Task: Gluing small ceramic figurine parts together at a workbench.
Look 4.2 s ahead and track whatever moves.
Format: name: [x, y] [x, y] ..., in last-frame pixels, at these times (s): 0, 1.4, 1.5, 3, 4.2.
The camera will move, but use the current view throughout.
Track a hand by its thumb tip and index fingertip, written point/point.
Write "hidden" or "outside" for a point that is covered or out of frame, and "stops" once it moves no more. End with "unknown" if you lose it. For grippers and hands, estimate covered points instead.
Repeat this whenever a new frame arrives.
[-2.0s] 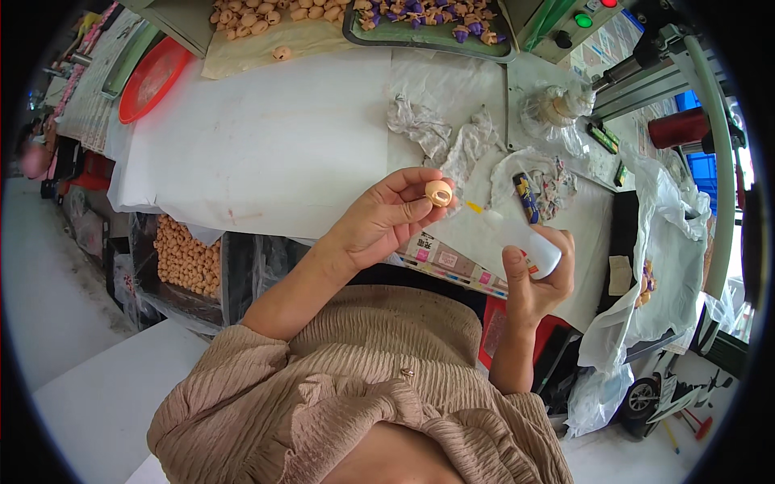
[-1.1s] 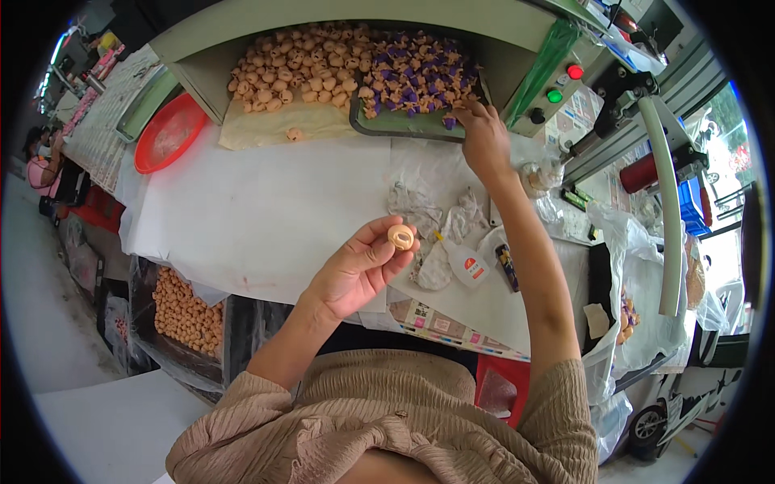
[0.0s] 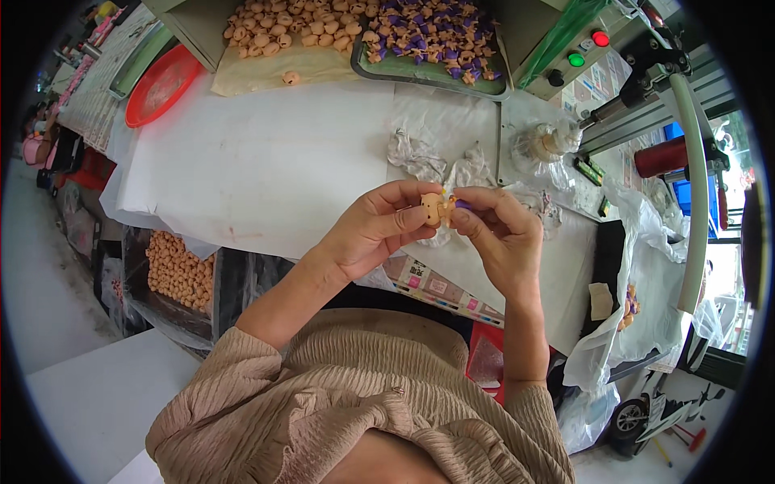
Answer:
peach figurine head: [431, 209] [460, 188] [451, 185] [518, 164] [562, 144]
purple and peach figurine body: [454, 207] [473, 170] [463, 165] [517, 143] [568, 139]
left hand: [420, 209]/[437, 187] [446, 179]/[459, 173] [438, 177]/[451, 171] [513, 157]/[521, 146] [560, 149]/[562, 132]

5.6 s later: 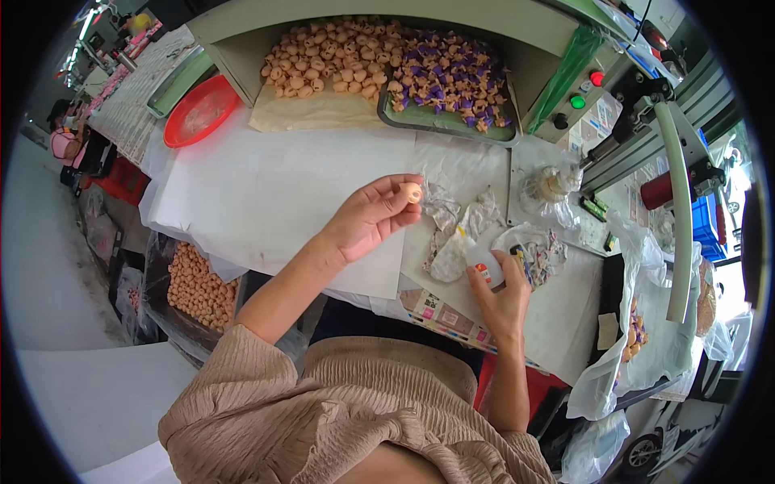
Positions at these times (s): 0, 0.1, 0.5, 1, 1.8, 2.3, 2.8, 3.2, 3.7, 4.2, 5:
white glue bottle with yellow nozzle: [482, 263] [493, 260] [514, 283] [503, 286] [508, 296] [512, 295] [475, 253] [481, 241] stops
peach figurine head: [411, 192] [427, 209] [447, 245] [449, 245] [448, 249] [449, 247] [428, 227] [419, 221] [415, 225] [442, 231] [452, 262]
purple and peach figurine body: hidden hidden hidden hidden hidden hidden hidden hidden [490, 108] [473, 223] [469, 259]
left hand: [402, 186]/[416, 176] [417, 211]/[433, 201] [437, 242]/[453, 232] [438, 243]/[453, 234] [439, 249]/[454, 236] [437, 248]/[453, 232] [420, 237]/[430, 208] [410, 231]/[421, 203] [403, 233]/[416, 207] [431, 220]/[450, 215] [446, 245]/[456, 257]
right hand: [476, 271]/[492, 252] [483, 272]/[498, 256] [488, 281]/[515, 267] [477, 284]/[505, 267] [481, 293]/[509, 276] [488, 291]/[513, 277] [467, 252]/[485, 242] [492, 143]/[494, 129] [485, 112]/[482, 105] [466, 235]/[477, 210] [475, 269]/[477, 266]

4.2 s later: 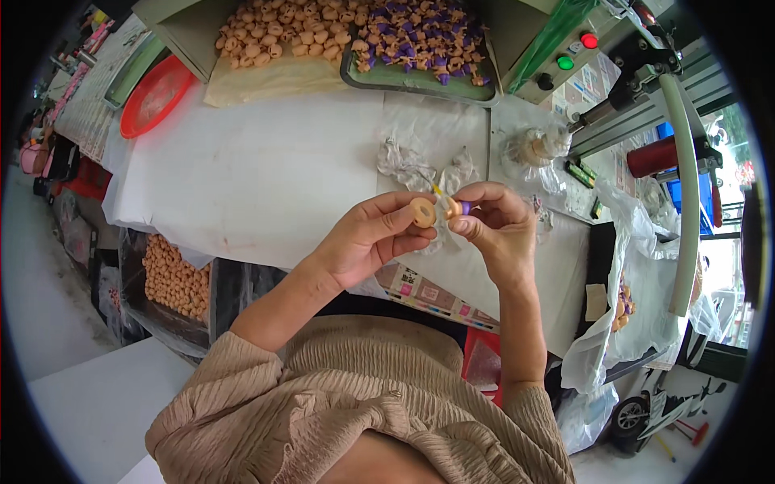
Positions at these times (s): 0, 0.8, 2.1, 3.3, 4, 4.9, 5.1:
peach figurine head: [421, 213] [434, 250] [426, 211] [510, 152] [553, 148] hidden hidden
purple and peach figurine body: [458, 208] [453, 248] [436, 194] [513, 135] [558, 143] hidden hidden
left hand: [408, 205]/[430, 197] [427, 233]/[438, 245] [410, 199]/[433, 201] [507, 151]/[512, 145] [550, 153]/[553, 133] [457, 76]/[461, 54] [361, 6]/outside
right hand: [450, 223]/[462, 193] [461, 259]/[463, 257] unknown

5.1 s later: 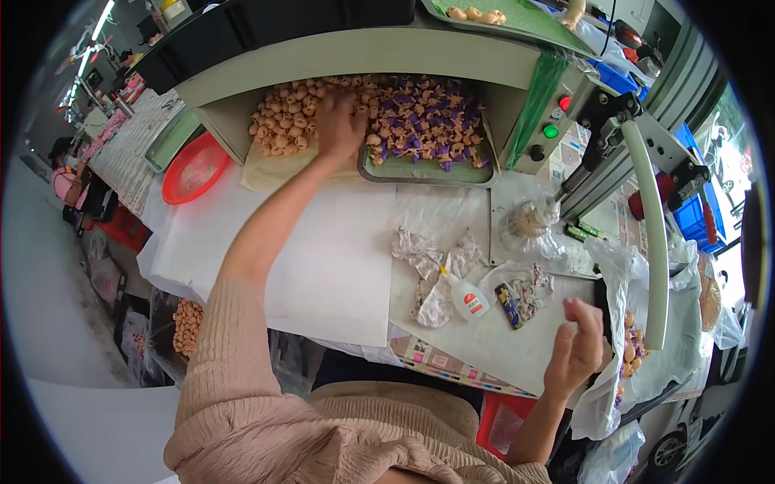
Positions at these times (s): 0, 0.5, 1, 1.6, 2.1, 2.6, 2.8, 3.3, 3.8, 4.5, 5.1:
white glue bottle with yellow nozzle: [469, 299] [469, 299] [469, 299] [469, 299] [465, 309] [496, 324] [497, 327] [486, 325] [485, 326] [481, 333] [493, 324]
handful of peach figurine heads: hidden hidden hidden [337, 138] [388, 273] [405, 309] [408, 311] stops
peach figurine head: hidden hidden hidden hidden hidden [408, 308] [394, 288] [343, 252] stops
left hand: [362, 114]/[354, 98] [336, 83]/[318, 70] [322, 77]/[311, 68] [327, 119]/[337, 116] [388, 245]/[410, 244] [408, 287]/[423, 279] [415, 295]/[431, 284] [420, 299]/[435, 288] [420, 303]/[435, 289] [424, 311]/[435, 286] [420, 311]/[432, 284]
right hand: [564, 324]/[575, 300] [510, 317]/[515, 298] [495, 325]/[498, 308] [477, 316]/[484, 298] [461, 318]/[473, 296] [478, 330]/[494, 315] [470, 333]/[497, 316] [462, 329]/[488, 313] [464, 329]/[488, 315] [462, 335]/[486, 322] [477, 325]/[499, 315]

